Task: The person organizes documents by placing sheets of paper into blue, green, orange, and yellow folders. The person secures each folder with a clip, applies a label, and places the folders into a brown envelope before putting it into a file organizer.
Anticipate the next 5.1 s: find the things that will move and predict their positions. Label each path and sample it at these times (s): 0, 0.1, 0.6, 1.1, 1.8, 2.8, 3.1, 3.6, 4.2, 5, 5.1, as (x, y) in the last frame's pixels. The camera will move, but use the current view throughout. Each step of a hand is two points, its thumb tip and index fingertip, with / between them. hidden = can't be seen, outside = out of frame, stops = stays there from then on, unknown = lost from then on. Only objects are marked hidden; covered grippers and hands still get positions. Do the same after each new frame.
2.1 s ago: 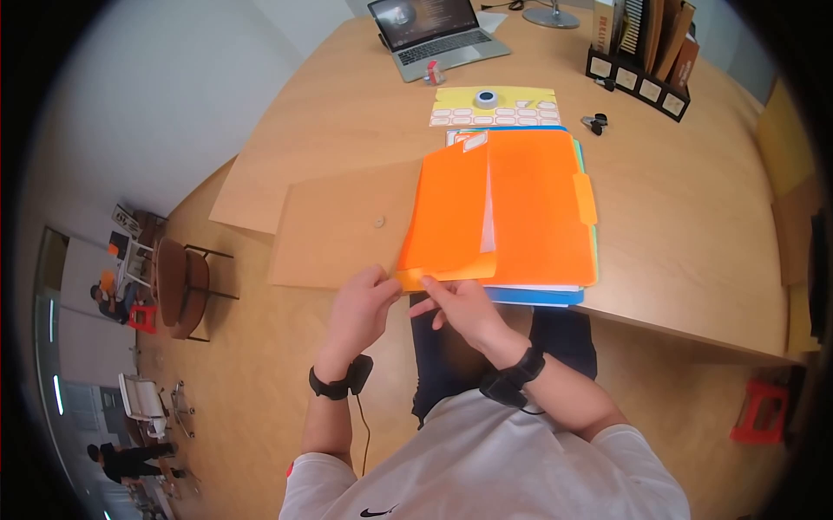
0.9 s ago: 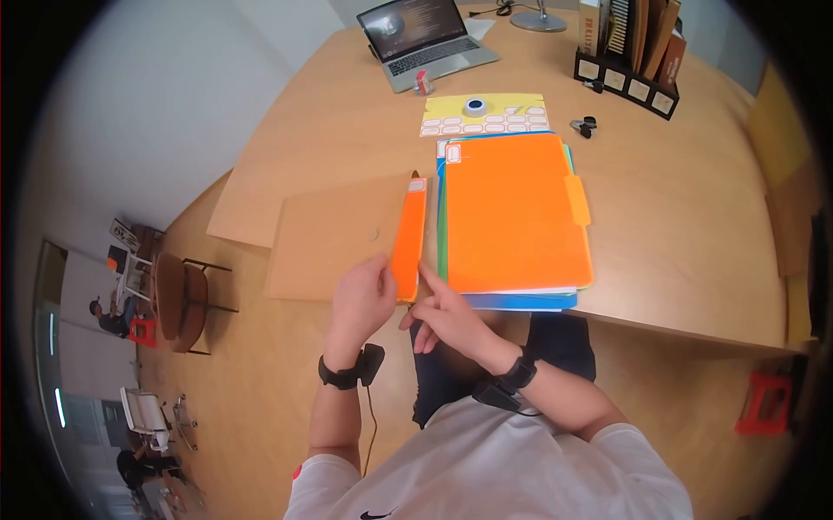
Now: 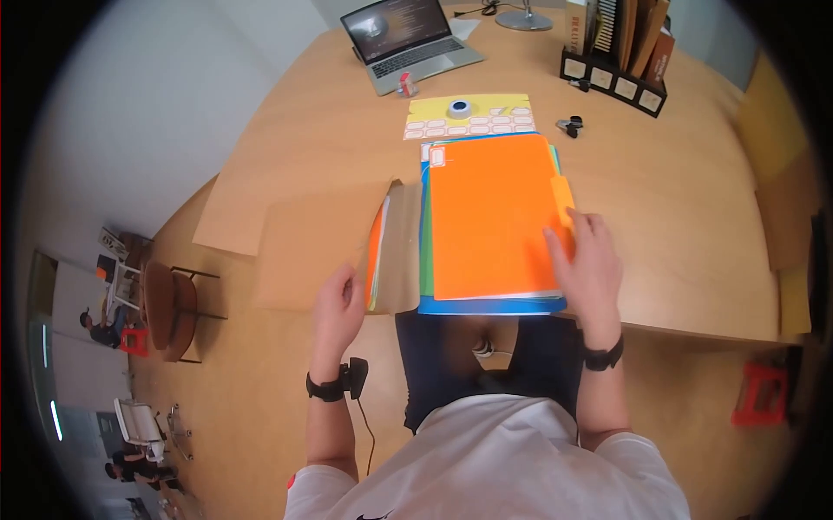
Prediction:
orange folder: (496, 217) (499, 218) (509, 214) (590, 156) (492, 229) (459, 225) (456, 227) (442, 237) (428, 241) (409, 244) (407, 244)
right hand: (552, 232)/(573, 216) (561, 236)/(587, 227) (567, 230)/(578, 235) (645, 237)/(643, 218) (524, 239)/(514, 244) (463, 262)/(444, 269) (458, 265)/(441, 267) (443, 288)/(436, 275) (431, 287)/(426, 274) (430, 293)/(430, 267) (438, 291)/(446, 256)

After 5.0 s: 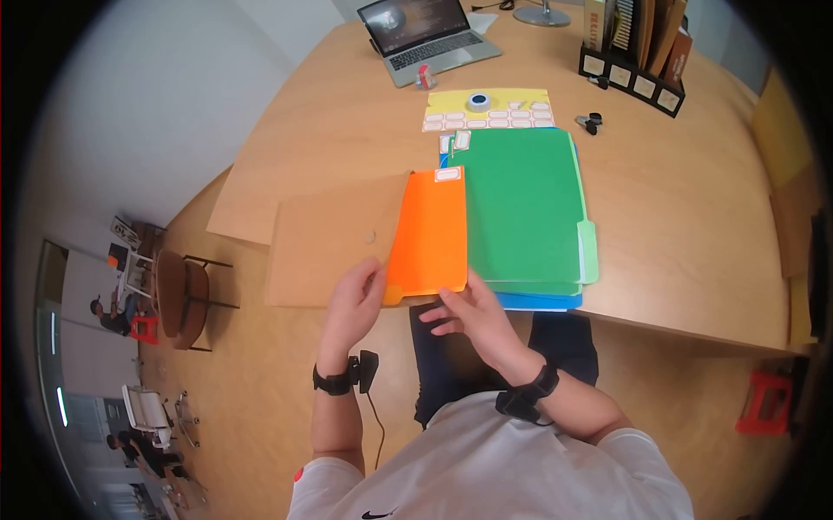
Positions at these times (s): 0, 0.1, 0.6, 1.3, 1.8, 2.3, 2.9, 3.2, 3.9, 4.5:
orange folder: (428, 235) (426, 235) (400, 243) (393, 243) (393, 243) (393, 243) (393, 243) (393, 243) hidden hidden
green folder: (518, 211) (518, 211) (518, 211) (518, 211) (525, 207) (620, 181) (615, 184) (576, 214) (488, 219) (466, 230)
left hand: (381, 272)/(378, 282) (378, 273)/(376, 283) (371, 272)/(368, 284) (366, 274)/(363, 287) (366, 269)/(361, 279) (377, 268)/(373, 277) (393, 270)/(381, 279) (383, 267)/(373, 281) stops
right hand: (448, 286)/(447, 260) (455, 285)/(464, 249) (417, 306)/(422, 257) (500, 272)/(508, 231) (568, 240)/(604, 202) (649, 232)/(686, 207) (594, 266)/(598, 244) (592, 259)/(583, 248) (464, 264)/(451, 265) (425, 288)/(417, 289)

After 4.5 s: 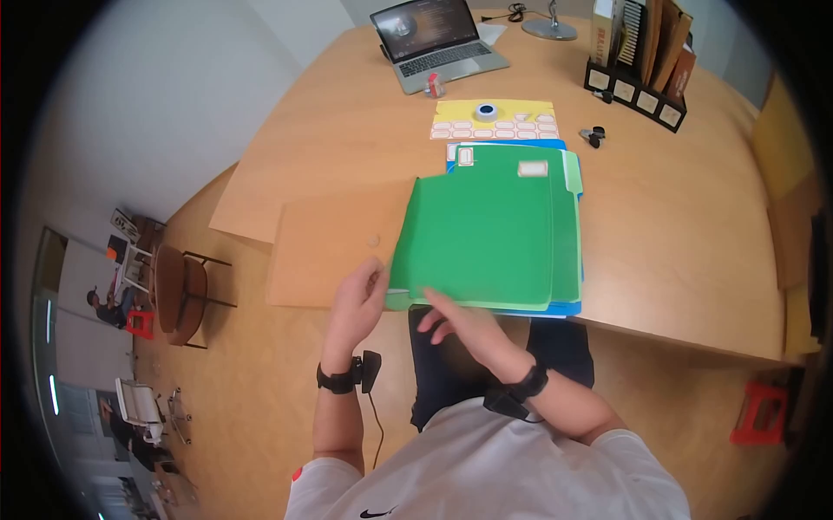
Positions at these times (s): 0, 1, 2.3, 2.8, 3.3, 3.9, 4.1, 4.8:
brown paper envelope: (337, 246) (337, 246) (329, 253) (325, 246) (355, 226) (357, 220) stops
green folder: (472, 237) (474, 239) (449, 229) (442, 224) (467, 229) (464, 231) (454, 231) (400, 240)
left hand: (385, 273)/(380, 283) (381, 270)/(382, 275) (382, 274)/(385, 274) (326, 252)/(306, 235) (351, 222)/(342, 197) (413, 233)/(393, 237) (409, 236)/(395, 240) (395, 224)/(394, 232)
right hand: (430, 291)/(421, 292) (469, 283)/(461, 280) (433, 277)/(423, 272) (428, 273)/(415, 270) (443, 269)/(432, 266) (494, 270)/(493, 250) (492, 274)/(504, 237) (399, 289)/(402, 253)

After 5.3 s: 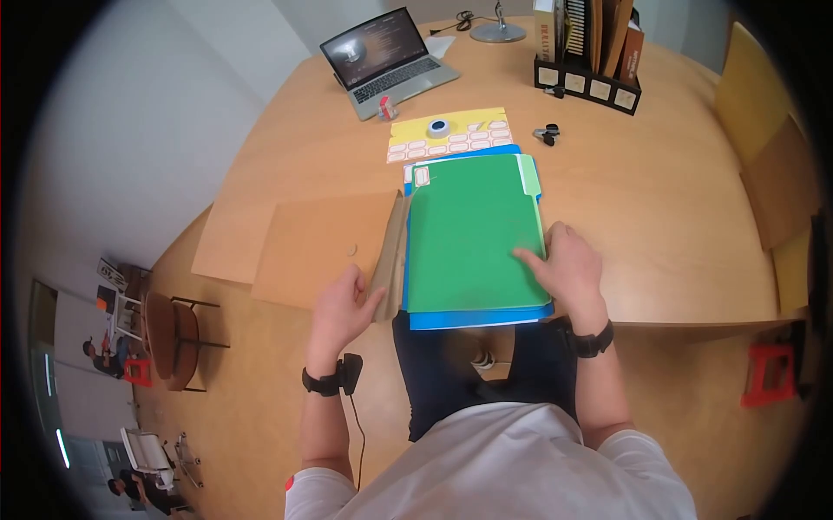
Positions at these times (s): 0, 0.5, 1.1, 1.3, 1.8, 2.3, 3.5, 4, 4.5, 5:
green folder: (476, 234) (521, 208) (501, 244) (482, 241) (452, 241) (445, 248) (410, 256) (406, 259) (391, 259) (375, 265)
left hand: (373, 286)/(358, 292) (354, 277)/(348, 292) (350, 276)/(342, 291) (355, 277)/(346, 295) (361, 282)/(355, 298) (368, 285)/(362, 297) (372, 333)/(373, 317) (368, 329)/(371, 328) (370, 294)/(360, 301) (357, 291)/(352, 300)
right hand: (526, 249)/(555, 246) (575, 223)/(575, 214) (549, 246)/(540, 241) (517, 249)/(505, 255) (447, 281)/(429, 280) (428, 296)/(411, 292) (433, 291)/(421, 280) (412, 300)/(410, 276) (398, 311)/(409, 265) (384, 323)/(386, 279)

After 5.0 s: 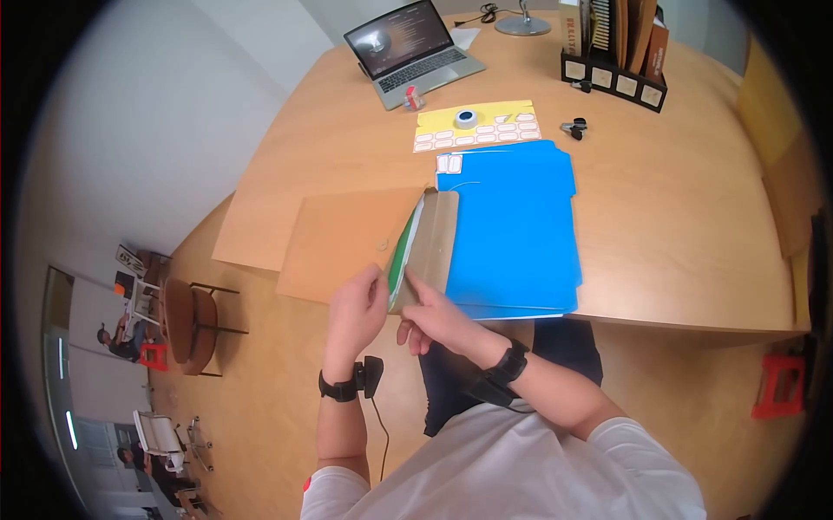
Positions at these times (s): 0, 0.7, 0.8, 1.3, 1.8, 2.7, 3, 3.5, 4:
blue folder: (508, 230) (516, 230) (516, 231) (533, 221) (542, 226) (521, 235) (506, 229) (477, 240) (460, 243)
left hand: (381, 280)/(376, 289) (372, 278)/(368, 294) (371, 279)/(367, 294) (368, 285)/(365, 299) (370, 286)/(364, 301) (381, 280)/(376, 291) (392, 280)/(384, 291) (398, 286)/(392, 295) (404, 283)/(397, 292)
right hand: (408, 313)/(411, 269) (549, 239)/(576, 230) (552, 248)/(584, 240) (594, 229)/(607, 228) (595, 228)/(603, 208) (532, 260)/(524, 265) (486, 271)/(469, 270) (448, 296)/(446, 304) (473, 279)/(470, 272)

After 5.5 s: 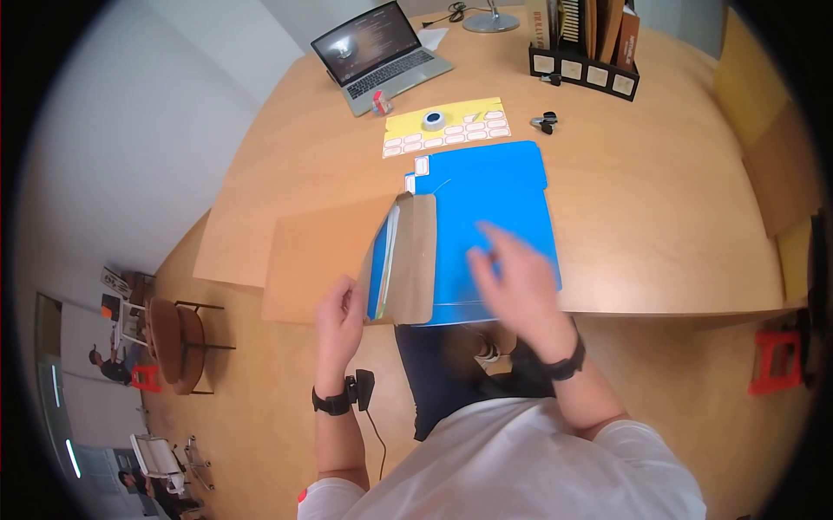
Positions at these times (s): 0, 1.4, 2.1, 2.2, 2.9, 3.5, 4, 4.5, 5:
blue folder: (487, 224) (550, 228) (465, 246) (463, 245) (467, 247) (468, 239) (464, 234) (462, 239) (441, 248)
left hand: (359, 287)/(358, 303) (351, 288)/(350, 303) (370, 295)/(366, 309) (372, 296)/(369, 309) (380, 302)/(376, 309) (376, 336)/(384, 330) (385, 341)/(395, 318) (375, 310)/(366, 306) (366, 291)/(363, 301)
right hand: (473, 257)/(485, 229) (593, 243)/(588, 251) (459, 278)/(448, 279) (456, 280)/(446, 281) (449, 285)/(433, 291) (446, 278)/(425, 291) (437, 282)/(424, 287) (420, 296)/(410, 295) (499, 273)/(490, 283)

